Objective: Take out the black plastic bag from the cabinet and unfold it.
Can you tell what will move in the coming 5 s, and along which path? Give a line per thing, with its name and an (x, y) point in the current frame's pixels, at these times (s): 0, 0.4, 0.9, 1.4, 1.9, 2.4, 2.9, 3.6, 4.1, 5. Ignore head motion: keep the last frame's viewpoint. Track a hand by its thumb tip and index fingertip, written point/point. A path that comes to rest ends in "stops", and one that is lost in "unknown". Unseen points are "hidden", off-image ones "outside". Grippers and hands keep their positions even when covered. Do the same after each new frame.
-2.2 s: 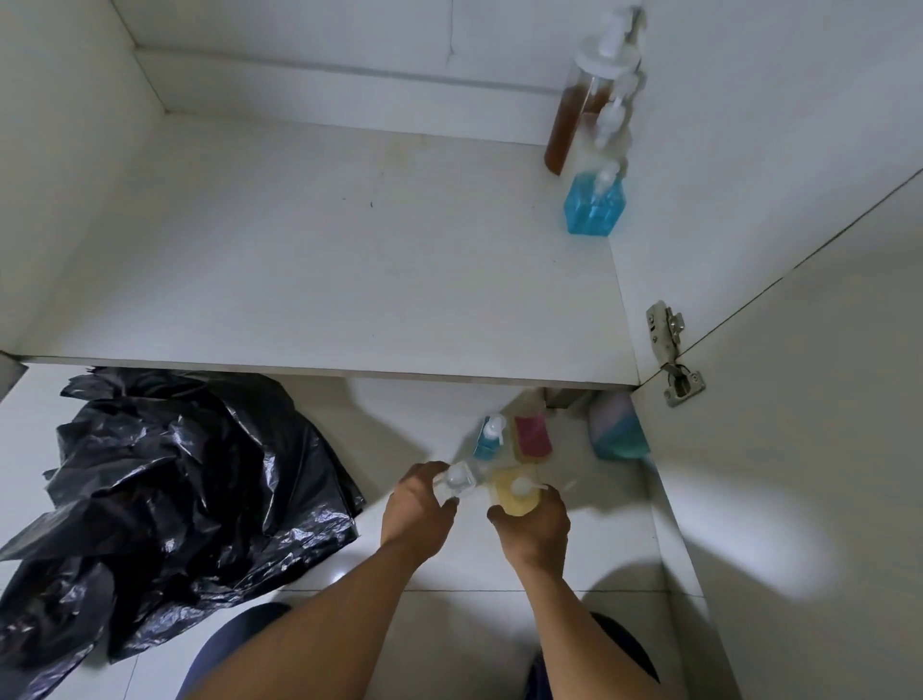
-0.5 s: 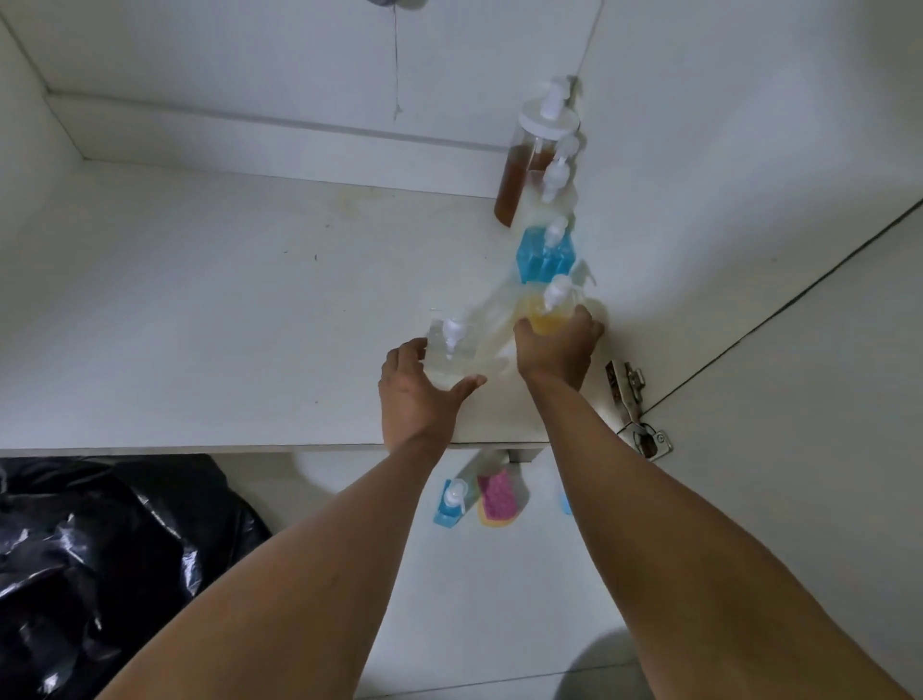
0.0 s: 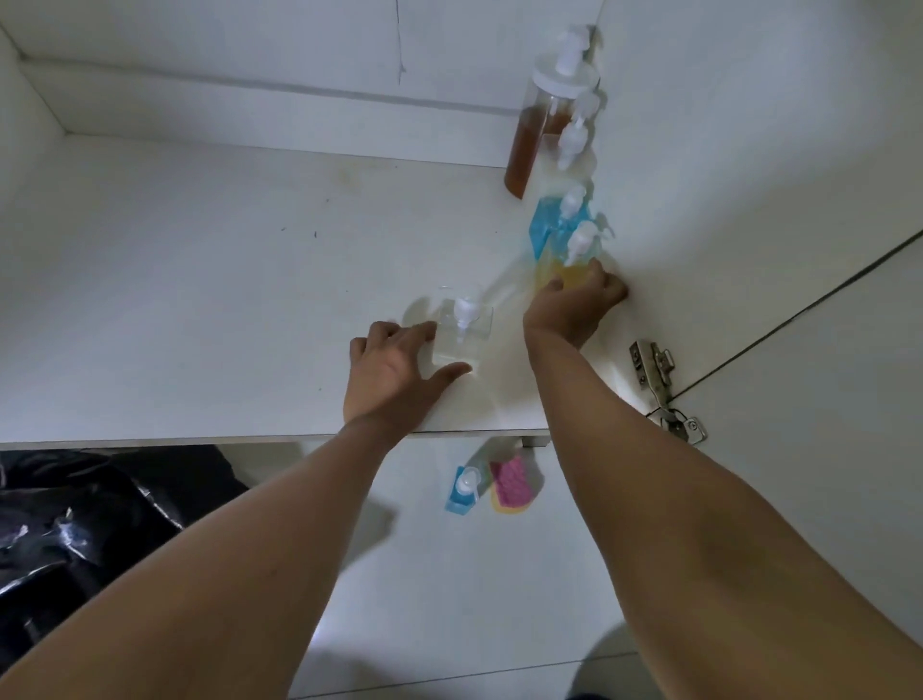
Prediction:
clear pump bottle: (463, 323) (463, 323) (553, 304) (594, 283) (584, 272) stops
blue soap pump bottle: (464, 489) (464, 489) (464, 489) (464, 489) (464, 489) (467, 487) (487, 498) (562, 521) (560, 524) (570, 343)
pink and yellow sponge: (511, 483) (511, 483) (511, 483) (511, 483) (511, 483) (511, 483) (511, 483) (522, 486) (505, 518) (450, 370)
left hand: (464, 365)/(431, 331) (464, 362)/(434, 333) (475, 375)/(442, 350) (472, 373)/(440, 349) (470, 376)/(437, 356) (418, 453)/(422, 399) (409, 453)/(422, 397) (515, 510)/(526, 479) (487, 538)/(488, 500) (477, 402)/(444, 381)
right hand: (558, 280)/(591, 260) (532, 278)/(537, 273) (522, 314)/(573, 298) (558, 302)/(614, 297) (548, 321)/(584, 315) (467, 519)/(482, 465) (470, 521)/(492, 478) (542, 537)/(575, 506) (537, 536)/(569, 507) (544, 347)/(589, 326)

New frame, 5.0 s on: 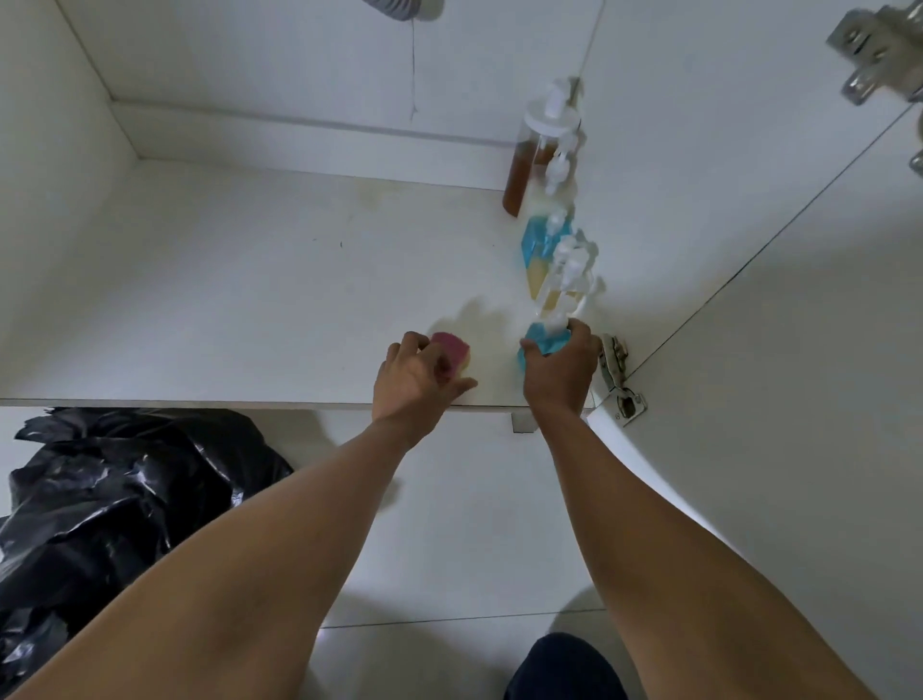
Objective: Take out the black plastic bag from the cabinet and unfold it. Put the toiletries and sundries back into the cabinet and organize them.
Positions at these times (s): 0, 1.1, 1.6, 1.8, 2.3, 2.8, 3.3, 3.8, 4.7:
blue soap pump bottle: (548, 336) (568, 305) stops
pink and yellow sponge: (448, 354) (446, 331) (469, 236) (479, 214) (484, 197) stops
left hand: (470, 381)/(444, 364) (417, 356)/(393, 328) (413, 321)/(398, 300) (413, 320)/(400, 299) (412, 319)/(400, 299) (409, 329)/(394, 318) (240, 466)/(233, 401) (29, 645)/(19, 594) outside
right hand: (525, 338)/(562, 322) (426, 337)/(452, 324) (483, 247)/(482, 243) (495, 215)/(497, 203) (479, 229)/(480, 204) (448, 318)/(446, 302) (453, 444)/(446, 407) (265, 568)/(276, 531) (40, 488)/outside

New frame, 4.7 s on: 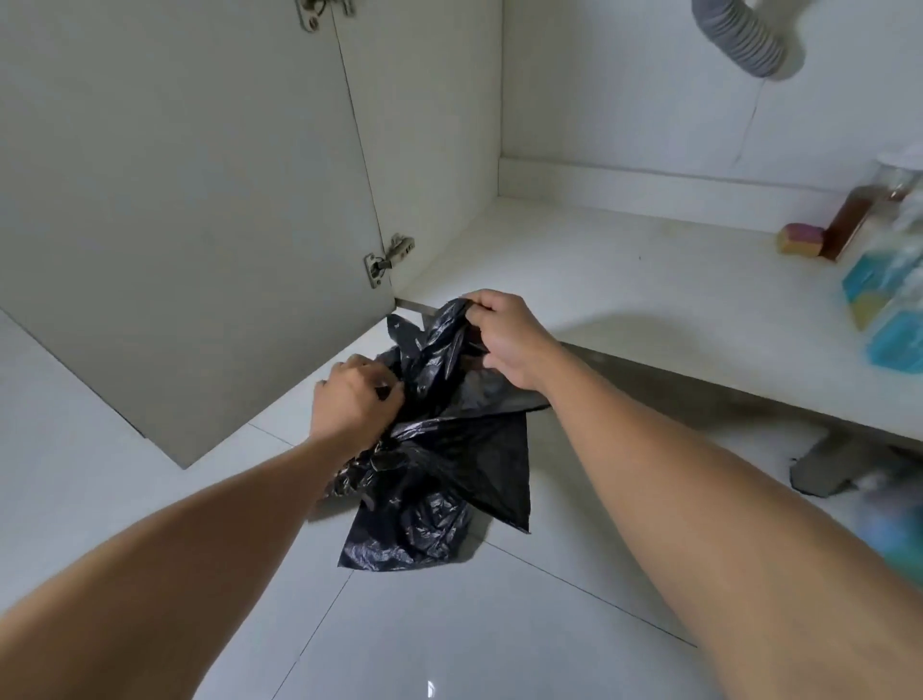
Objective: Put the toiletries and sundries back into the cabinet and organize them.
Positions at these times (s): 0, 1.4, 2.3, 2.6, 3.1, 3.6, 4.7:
black plastic bag: (454, 397) (710, 437) outside outside outside stops
black plastic bag: hidden hidden hidden hidden hidden (475, 532) (428, 414)
left hand: (402, 382)/(397, 386) (616, 452)/(623, 441) outside/(583, 666) outside/(601, 660) (597, 653)/(591, 556) (467, 649)/(457, 587) (373, 451)/(347, 423)
right hand: (467, 310)/(449, 314) (882, 557)/(840, 536) outside/(765, 695) outside (715, 688)/(729, 586) (501, 615)/(506, 599) (515, 357)/(503, 350)

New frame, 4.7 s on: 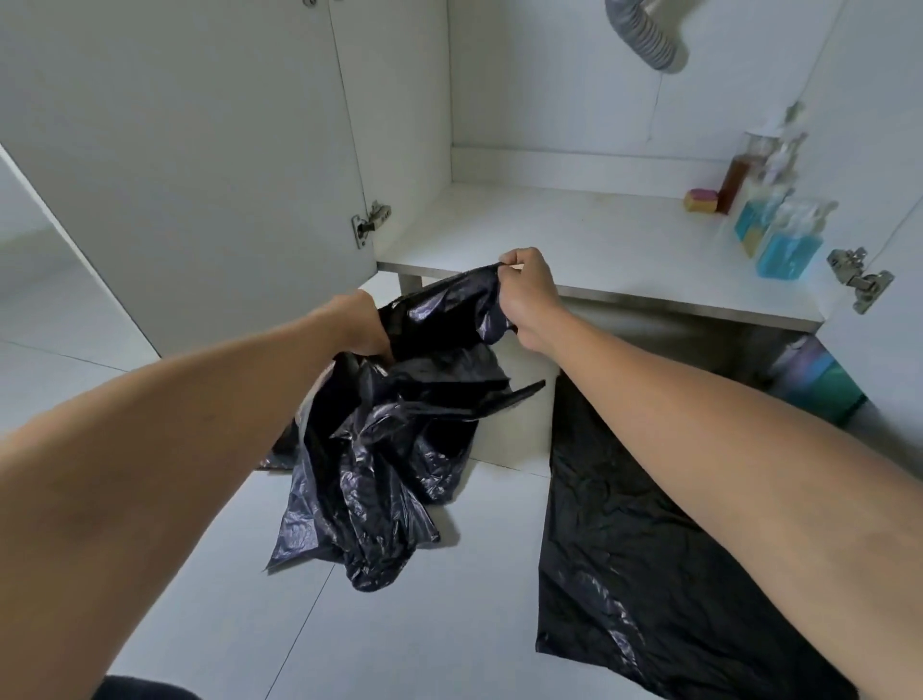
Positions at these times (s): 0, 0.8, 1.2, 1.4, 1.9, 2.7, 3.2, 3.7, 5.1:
black plastic bag: (440, 325) (535, 264) (709, 277) (735, 323) (679, 539) (673, 544) (678, 547) (679, 549) (680, 555)
left hand: (393, 364)/(366, 344) (473, 224)/(467, 216) (598, 207)/(628, 180) (638, 273)/(653, 261) (642, 654)/(596, 590) (646, 643)/(592, 553) (680, 618)/(636, 532) (680, 636)/(667, 535) (630, 520)/(621, 454)
right hand: (509, 266)/(499, 262) (618, 267)/(599, 273) (873, 218)/(832, 151) (856, 367)/(837, 285) outside/(723, 607) (727, 622)/(772, 566) (735, 538)/(752, 507) (690, 494)/(709, 488) (694, 518)/(692, 486)

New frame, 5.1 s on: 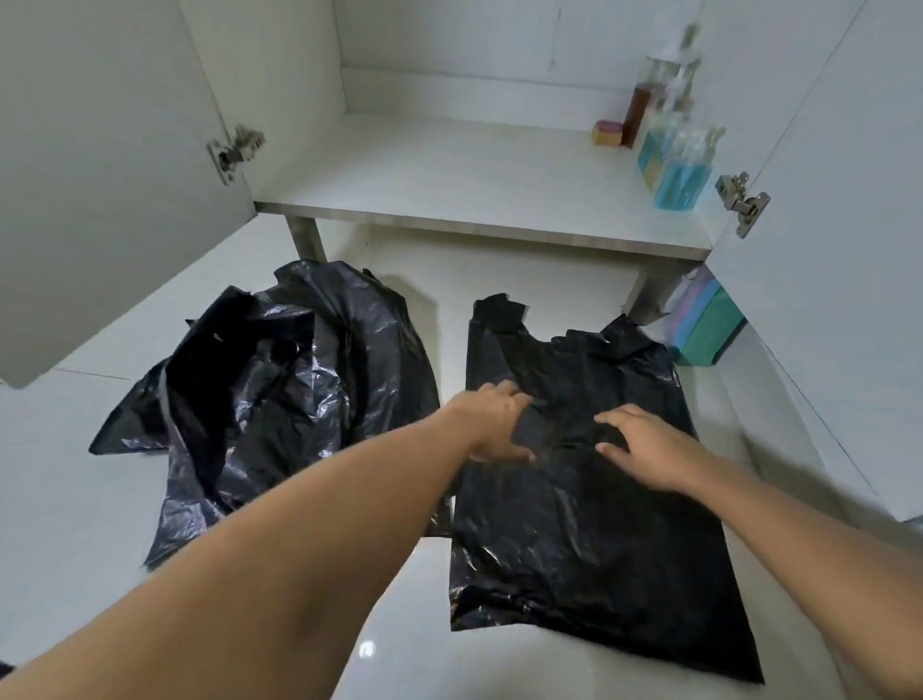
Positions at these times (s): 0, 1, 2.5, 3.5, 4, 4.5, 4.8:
black plastic bag: hidden (360, 417) (572, 446) (584, 476) (582, 478) (571, 482) (571, 482)
black plastic bag: hidden hidden (389, 429) (389, 429) (389, 429) (389, 429) (371, 417)
left hand: (535, 456)/(527, 393) (335, 423)/(335, 423) (495, 500)/(506, 475) (569, 558)/(524, 499) (549, 594)/(524, 498) (416, 300)/(408, 255) (360, 390)/(322, 376)
right hand: (595, 447)/(595, 417) (378, 482)/(388, 455) (670, 523)/(631, 476) (626, 608)/(638, 492) (613, 596)/(626, 492) (494, 290)/(502, 251) (380, 395)/(392, 370)

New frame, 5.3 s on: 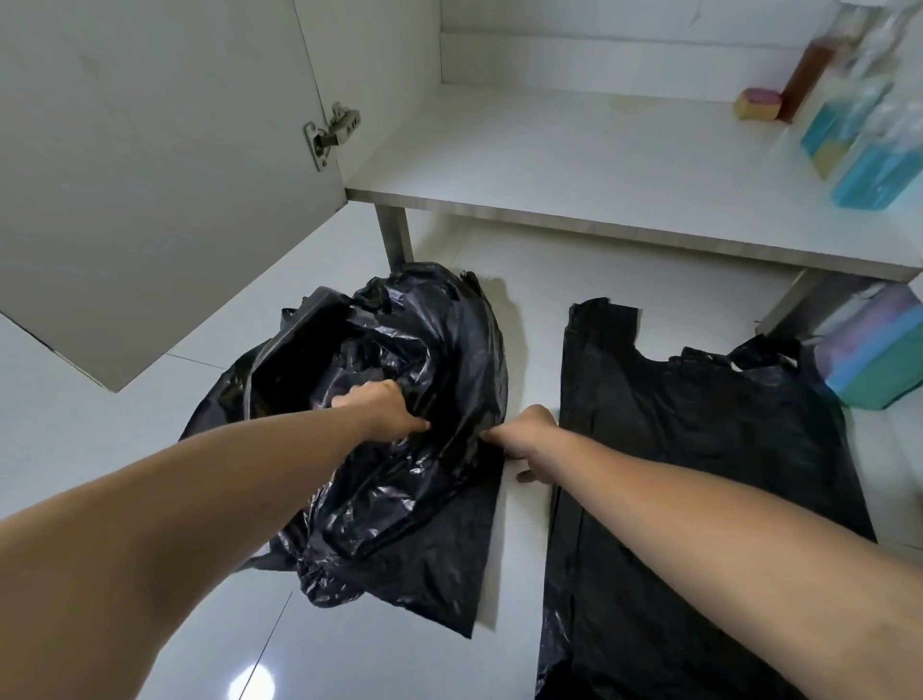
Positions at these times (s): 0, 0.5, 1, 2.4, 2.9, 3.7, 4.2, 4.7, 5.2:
black plastic bag: (433, 455) (436, 428) (463, 373) (707, 553) (708, 552) (705, 548) (649, 399) stops
black plastic bag: (296, 382) (296, 382) (296, 382) (296, 382) (296, 382) (296, 382) (296, 382) (310, 456) (306, 463)
left hand: (437, 424)/(392, 417) (430, 364)/(418, 376) (455, 302)/(461, 302) (623, 531)/(590, 462) (633, 679)/(660, 534) (639, 680)/(662, 526) (486, 452)/(477, 351) (302, 364)/(280, 332) (298, 306)/(282, 340)
right hand: (477, 437)/(499, 433) (449, 399)/(495, 421) (567, 320)/(552, 376) (849, 552)/(909, 544) (783, 666)/(787, 544) (774, 670)/(751, 536) (576, 404)/(579, 352) (343, 403)/(354, 367) (268, 405)/(288, 398)

